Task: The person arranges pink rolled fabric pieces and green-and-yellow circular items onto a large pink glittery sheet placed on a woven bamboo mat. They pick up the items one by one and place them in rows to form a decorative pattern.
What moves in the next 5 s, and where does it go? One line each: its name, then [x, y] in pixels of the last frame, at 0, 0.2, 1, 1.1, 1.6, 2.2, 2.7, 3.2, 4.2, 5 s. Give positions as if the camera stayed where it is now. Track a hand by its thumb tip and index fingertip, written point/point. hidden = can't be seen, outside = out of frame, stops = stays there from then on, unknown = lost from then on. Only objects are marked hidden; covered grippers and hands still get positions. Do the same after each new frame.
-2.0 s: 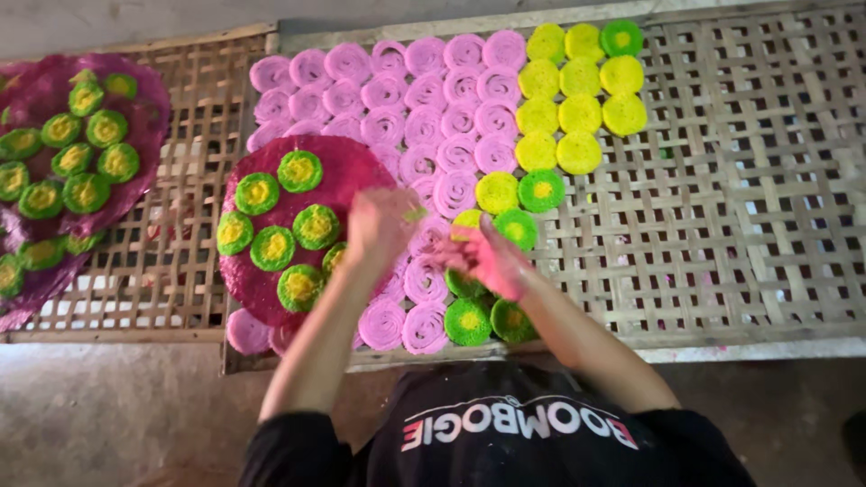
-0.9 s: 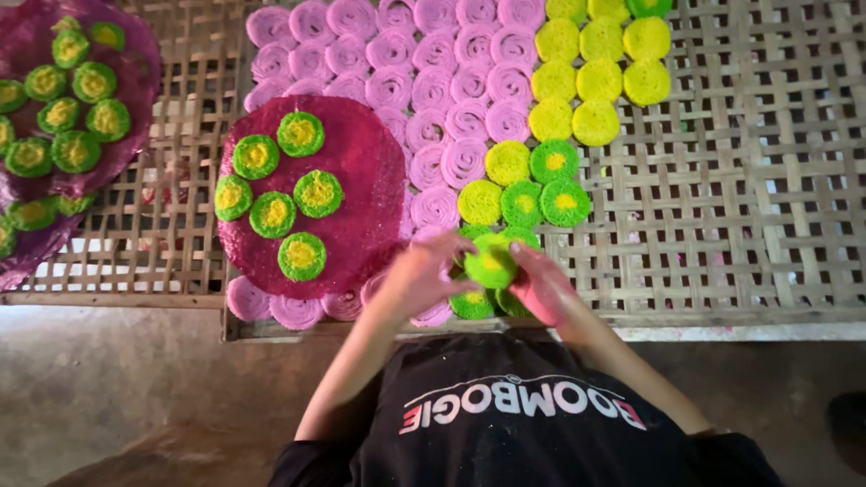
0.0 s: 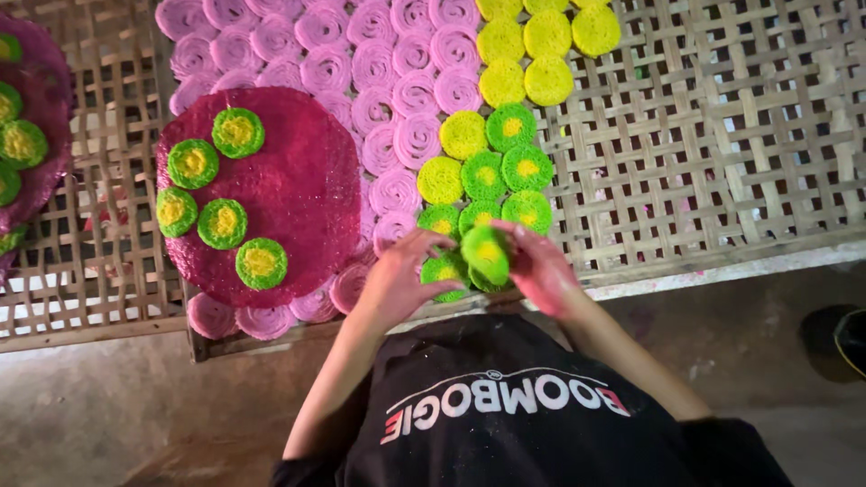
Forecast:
round dark pink plastic sheet: [258, 195] [258, 195] [350, 208] [390, 227] [379, 224] stops
green disc with yellow center: [486, 254] [536, 258] [526, 264] stops
green disc with yellow center: [237, 133] [237, 133] [237, 133] [237, 133] [409, 148] [542, 127] [553, 127] stops
green disc with yellow center: [192, 164] [192, 164] [192, 164] [192, 164] [192, 164] [320, 181] [483, 197] [543, 170] stops
green disc with yellow center: [175, 212] [175, 212] [175, 212] [175, 212] [175, 212] [175, 212] [175, 212] [291, 234] [550, 215] [549, 212]
green disc with yellow center: [222, 223] [222, 223] [222, 223] [222, 223] [222, 223] [222, 223] [222, 223] [222, 223] [351, 241] [547, 243]
green disc with yellow center: [261, 264] [261, 264] [261, 264] [261, 264] [261, 264] [261, 264] [261, 264] [261, 264] [261, 264] [397, 287]
left hand: [446, 276]/[430, 240] [361, 242]/[331, 207] [390, 244]/[387, 216] [434, 249]/[423, 218] [416, 164]/[401, 151] [321, 186]/[293, 167] [448, 230]/[430, 198] [289, 227]/[272, 215] [358, 242]/[345, 232] [385, 284]/[372, 275]
right hand: [521, 231]/[498, 225] [545, 253]/[540, 228] [572, 235]/[580, 213] [572, 232]/[579, 210] [466, 186]/[461, 171] [539, 126]/[549, 104] [504, 180]/[491, 170] [548, 175]/[565, 143] [538, 223]/[559, 194] [533, 254]/[540, 231]

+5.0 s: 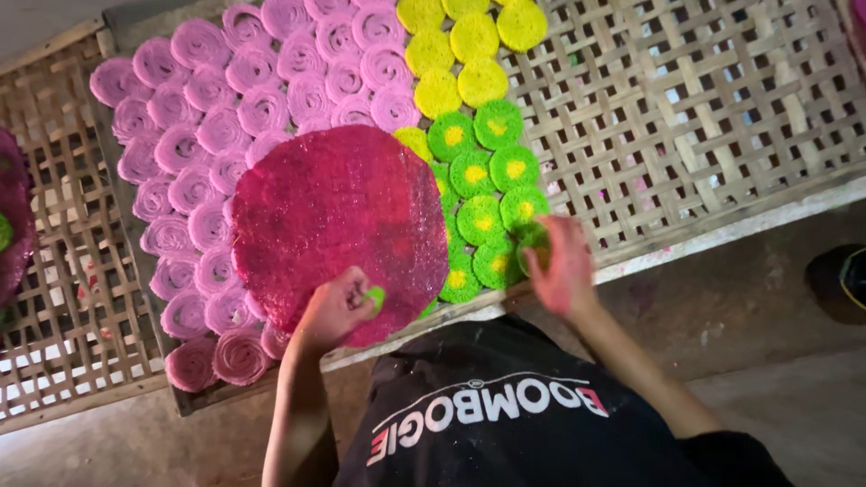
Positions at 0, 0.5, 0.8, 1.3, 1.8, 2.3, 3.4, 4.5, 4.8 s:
round dark pink plastic sheet: [340, 234] [362, 236] [370, 241] [534, 149] outside hidden hidden hidden hidden
round dark pink plastic sheet: outside outside outside outside outside outside [32, 224] [14, 307] [24, 302]
green disc with yellow center: [533, 243] [582, 238] stops
green disc with yellow center: [372, 298] [555, 85] [544, 72] [553, 60] [564, 48] stops
left hand: [374, 299]/[360, 291] [477, 266]/[452, 211] [469, 268]/[450, 220] [566, 253]/[547, 209] [479, 258]/[464, 229] [397, 309]/[376, 285] outside outside outside
right hand: [517, 255]/[522, 232] [558, 87]/[557, 77] [541, 74]/[554, 52] [575, 113]/[562, 120] outside [572, 185]/[592, 160] [130, 185]/[131, 178] [144, 307]/[162, 299] [118, 317]/[132, 303]

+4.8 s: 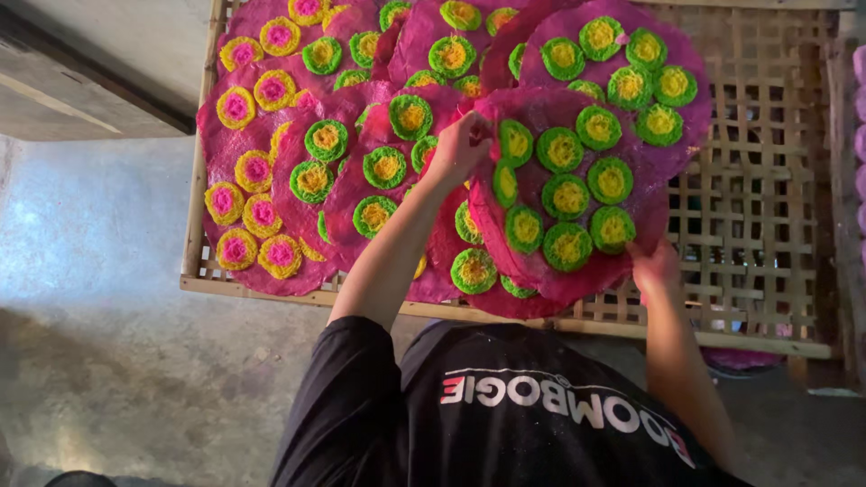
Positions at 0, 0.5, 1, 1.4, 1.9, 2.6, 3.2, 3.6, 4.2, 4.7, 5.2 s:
round dark pink plastic sheet: [568, 193] [536, 202] [535, 197] [519, 196] [525, 206] outside outside stops
green disc with yellow center: [612, 229] [612, 229] [612, 229] [612, 229] [612, 229] [612, 229] outside outside outside outside outside
green disc with yellow center: [610, 180] [610, 180] [610, 180] [610, 180] [610, 180] [610, 180] [610, 180] [610, 180] outside outside outside
green disc with yellow center: [598, 127] [598, 127] [598, 127] [598, 127] [598, 127] [598, 127] [598, 127] [598, 127] [598, 127] outside outside
left hand: [490, 142]/[487, 126] [432, 206]/[427, 186] [436, 187]/[432, 182] [422, 181]/[415, 182] [437, 167]/[442, 164] outside outside outside outside outside outside
right hand: [627, 242]/[637, 233] [612, 246]/[639, 232] [593, 258]/[598, 249] [591, 238]/[592, 231] [605, 230]/[611, 220] outside outside outside outside outside outside

